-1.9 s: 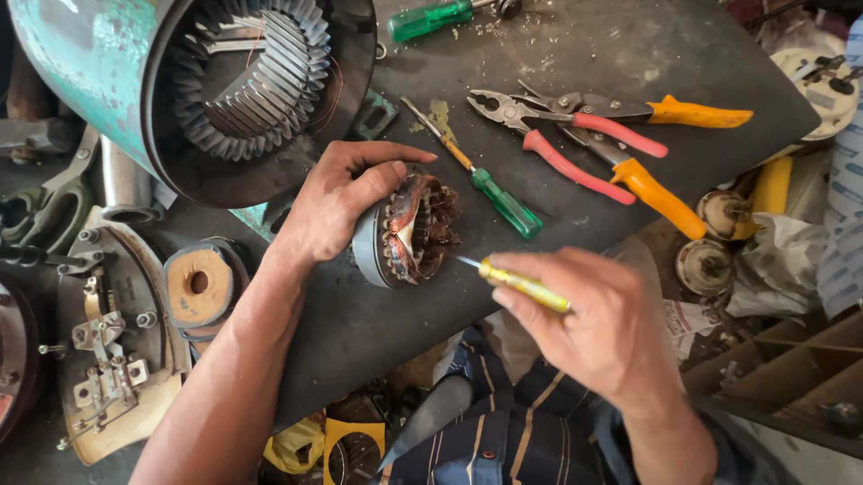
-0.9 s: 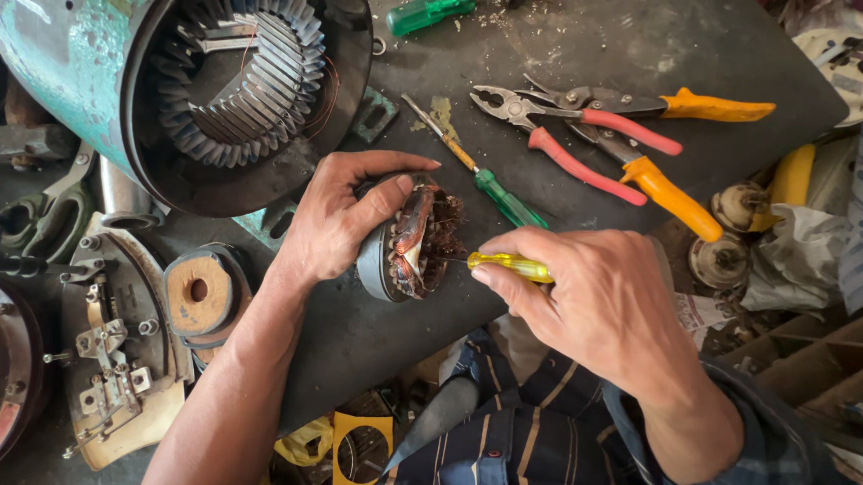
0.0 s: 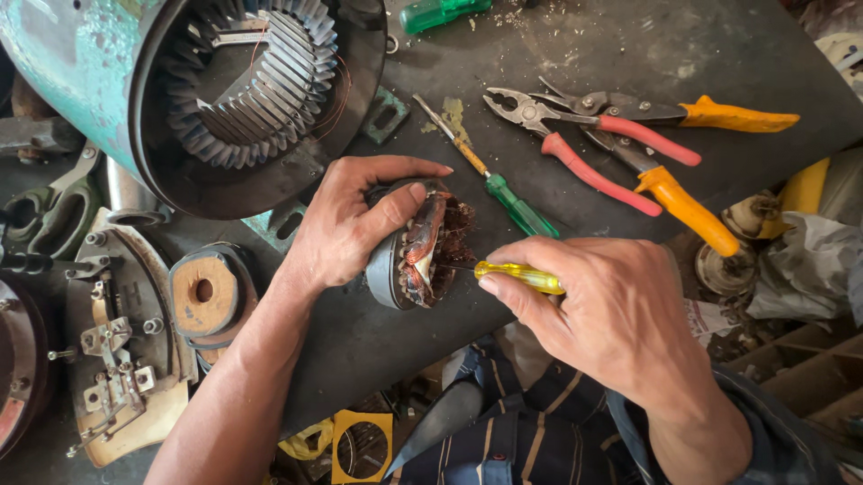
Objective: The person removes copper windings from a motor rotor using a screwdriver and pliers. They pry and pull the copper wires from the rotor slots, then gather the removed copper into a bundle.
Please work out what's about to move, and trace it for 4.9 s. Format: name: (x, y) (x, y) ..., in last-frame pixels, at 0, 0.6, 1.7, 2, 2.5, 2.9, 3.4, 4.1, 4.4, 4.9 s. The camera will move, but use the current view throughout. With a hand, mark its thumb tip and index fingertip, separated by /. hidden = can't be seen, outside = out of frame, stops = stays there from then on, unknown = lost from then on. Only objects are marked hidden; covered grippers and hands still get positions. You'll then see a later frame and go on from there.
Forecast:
small motor rotor with copper windings: (417, 245) (416, 250) (410, 244) (412, 233) (405, 244) (390, 254) (376, 264) (391, 257) (386, 265) (397, 305)
yellow-handled screwdriver: (512, 275) (464, 289) (470, 286) (460, 272) (485, 283) (476, 280) (440, 250) (521, 131) (492, 129) (492, 129)
red-handled pliers: (578, 139) (578, 139) (578, 139) (578, 139) (578, 139) (578, 139) (578, 139) (578, 139) (564, 141) (570, 163)
left hand: (420, 196)/(440, 179) (422, 199)/(435, 175) (405, 181)/(424, 172) (399, 169)/(423, 162) (398, 184)/(423, 177) (383, 197)/(421, 175) (380, 210)/(410, 135) (388, 186)/(422, 161) (395, 204)/(430, 171) (413, 254)/(452, 209)
right hand: (485, 279)/(499, 261) (451, 325)/(464, 294) (469, 333)/(466, 285) (480, 308)/(463, 274) (482, 316)/(467, 292) (454, 324)/(438, 292) (415, 304)/(423, 264) (532, 199)/(530, 140) (582, 213)/(601, 144) (626, 272)/(645, 226)

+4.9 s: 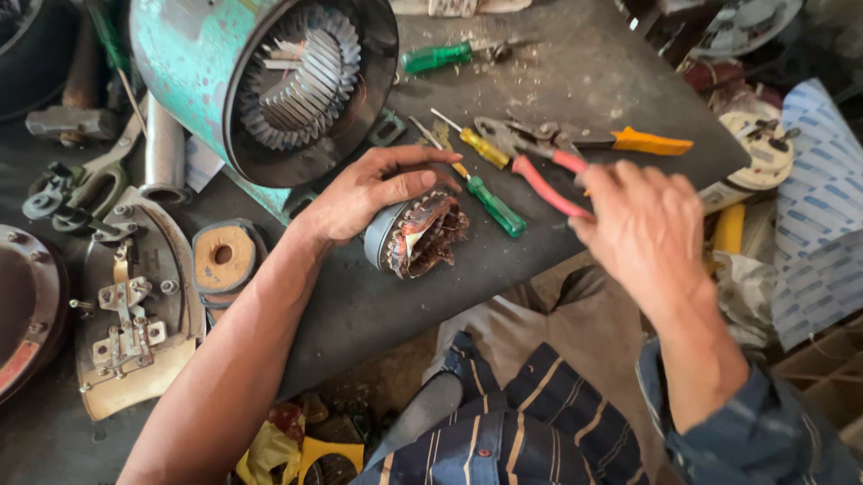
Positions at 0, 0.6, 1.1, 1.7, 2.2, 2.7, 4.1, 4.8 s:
small motor rotor with copper windings: (415, 232) (424, 239) (426, 250) (433, 259) (426, 269) (413, 247) (431, 239) (427, 235)
red-handled pliers: (537, 159) (561, 195) (501, 323) (497, 315) (476, 303) (458, 297) (567, 183) (559, 176)
left hand: (434, 184)/(457, 164) (436, 181)/(464, 173) (444, 196)/(469, 182) (459, 208)/(464, 196) (453, 238)/(472, 193) (422, 213)/(462, 176) (454, 240)/(473, 166) (446, 225)/(488, 160)
right hand: (579, 225)/(589, 186) (604, 242)/(588, 233) (548, 379)/(538, 341) (527, 387)/(531, 344) (525, 367)/(516, 353) (491, 357)/(479, 352) (578, 233)/(593, 199) (485, 154)/(479, 127)

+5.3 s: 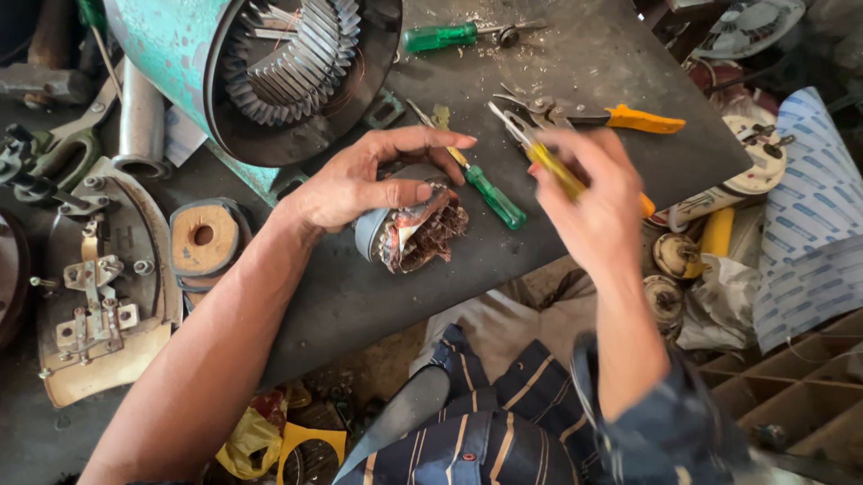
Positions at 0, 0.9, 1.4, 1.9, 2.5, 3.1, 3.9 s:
small motor rotor with copper windings: (409, 222) (410, 235) (410, 233) (408, 221) (420, 210) (427, 222) (415, 188)
yellow-handled screwdriver: (542, 156) (469, 288) (434, 284) (445, 261) (491, 278) (470, 253) (444, 223)
left hand: (429, 202)/(472, 144) (433, 225)/(480, 163) (432, 209)/(467, 160) (426, 187)/(461, 140) (446, 199)/(484, 146) (450, 206)/(482, 150) (425, 150)/(456, 104)
right hand: (546, 176)/(541, 141) (481, 311)/(475, 292) (448, 351)/(443, 320) (464, 295)/(453, 270) (479, 277)/(476, 252) (466, 277)/(464, 256) (451, 248)/(448, 229)

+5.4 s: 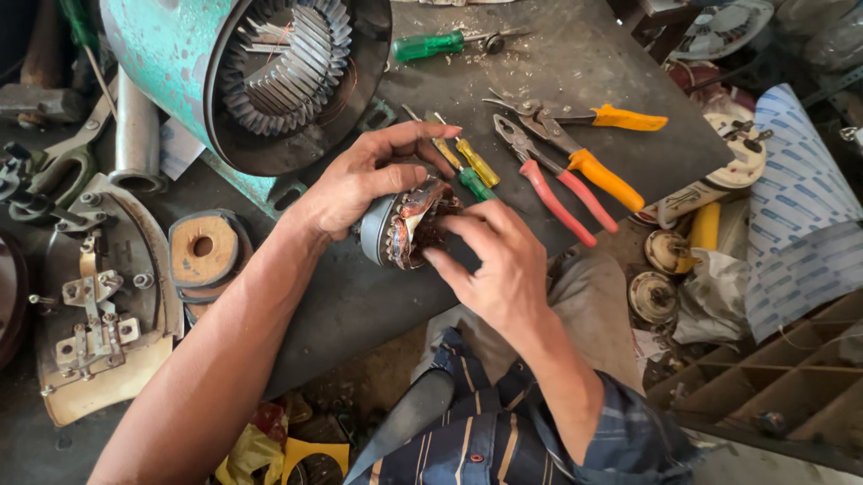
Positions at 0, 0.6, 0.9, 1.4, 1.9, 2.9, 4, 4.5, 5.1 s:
small motor rotor with copper windings: (407, 224) (407, 221) (400, 218) (407, 220) (413, 226) (414, 236) stops
red-handled pliers: (547, 172) (547, 172) (547, 172) (547, 172) (547, 172) (546, 166) (521, 261) (513, 269) (492, 295)
left hand: (423, 179)/(456, 134) (420, 180)/(453, 141) (419, 174)/(452, 138) (427, 189)/(463, 144) (433, 197)/(469, 146) (444, 210)/(478, 154) (447, 216)/(479, 162) (448, 221)/(480, 163) (443, 215)/(476, 143)
right hand: (433, 252)/(446, 228) (444, 249)/(454, 238) (431, 251)/(427, 234) (439, 251)/(445, 220) (435, 254)/(440, 226) (551, 234)/(564, 199) (555, 307)/(536, 263) (559, 310)/(529, 268) (524, 359)/(513, 349)

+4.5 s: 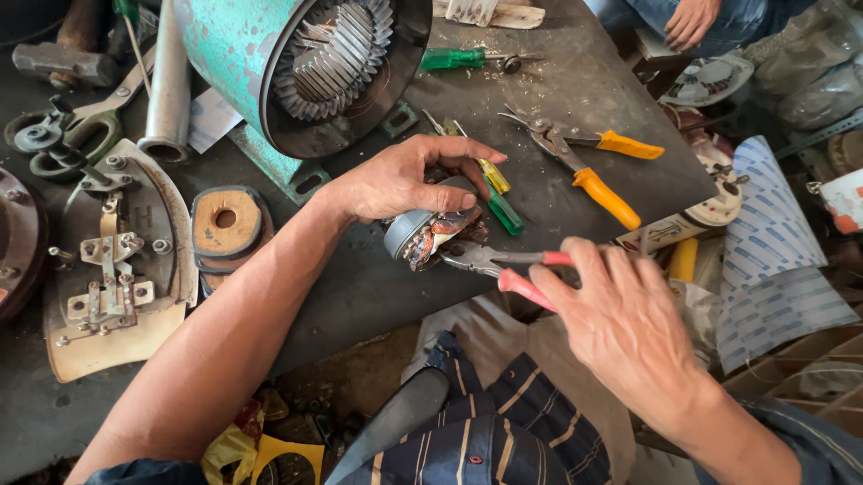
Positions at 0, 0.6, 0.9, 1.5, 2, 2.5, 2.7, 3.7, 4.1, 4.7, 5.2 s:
red-handled pliers: (515, 269) (491, 294) (493, 290) (506, 279) (495, 279) (481, 294) (490, 283) (501, 285) (484, 298) (496, 279) (475, 294)
left hand: (471, 209)/(503, 161) (466, 204)/(501, 142) (464, 203)/(502, 145) (456, 189)/(492, 147) (456, 188)/(487, 139) (460, 197)/(497, 134) (458, 192)/(495, 135) (462, 191)/(495, 140) (461, 192)/(495, 139) (456, 186)/(492, 141) (459, 194)/(497, 140)
right hand: (565, 302)/(539, 261) (522, 352)/(512, 343) (504, 341)/(492, 331) (542, 321)/(533, 283) (534, 316)/(524, 312) (497, 337)/(484, 338) (505, 334)/(494, 325) (536, 322)/(520, 307) (494, 349)/(484, 353) (542, 322)/(516, 283) (490, 339)/(475, 333)

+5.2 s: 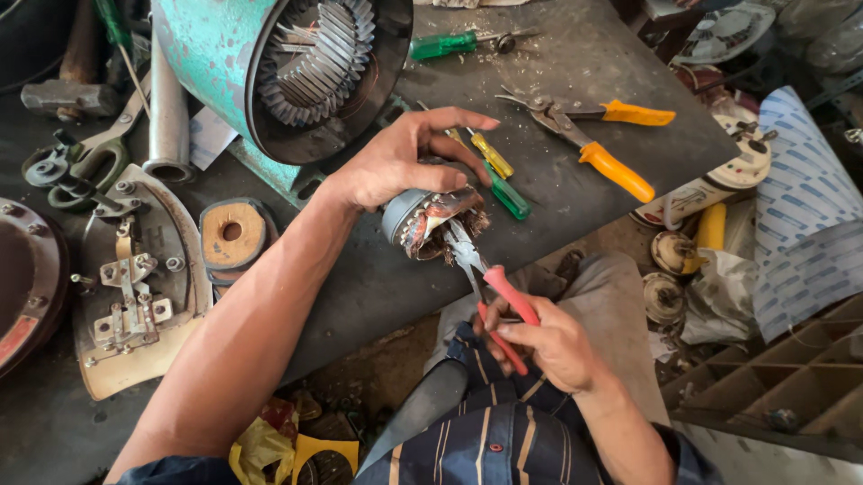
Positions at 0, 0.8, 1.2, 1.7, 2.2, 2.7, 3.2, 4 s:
small motor rotor with copper windings: (431, 220) (435, 204) (435, 191) (428, 193) (436, 194) (440, 199) (443, 209) (442, 212)
yellow-handled screwdriver: (485, 147) (485, 147) (485, 147) (485, 147) (485, 147) (485, 138) (497, 149) (502, 252)
red-handled pliers: (485, 284) (576, 168) (571, 156) stops
left hand: (459, 186)/(493, 126) (455, 148)/(477, 126) (454, 137)/(471, 116) (449, 134)/(468, 130) (458, 136)/(478, 125) (462, 150)/(484, 129) (471, 175)/(499, 142) (474, 180)/(499, 147)
right hand: (506, 328)/(491, 324) (582, 210)/(599, 186) (453, 209)/(473, 93) (464, 175)/(441, 85) (500, 178)/(496, 130) (497, 170)/(503, 134) (499, 160)/(504, 134) (500, 263)/(509, 248)

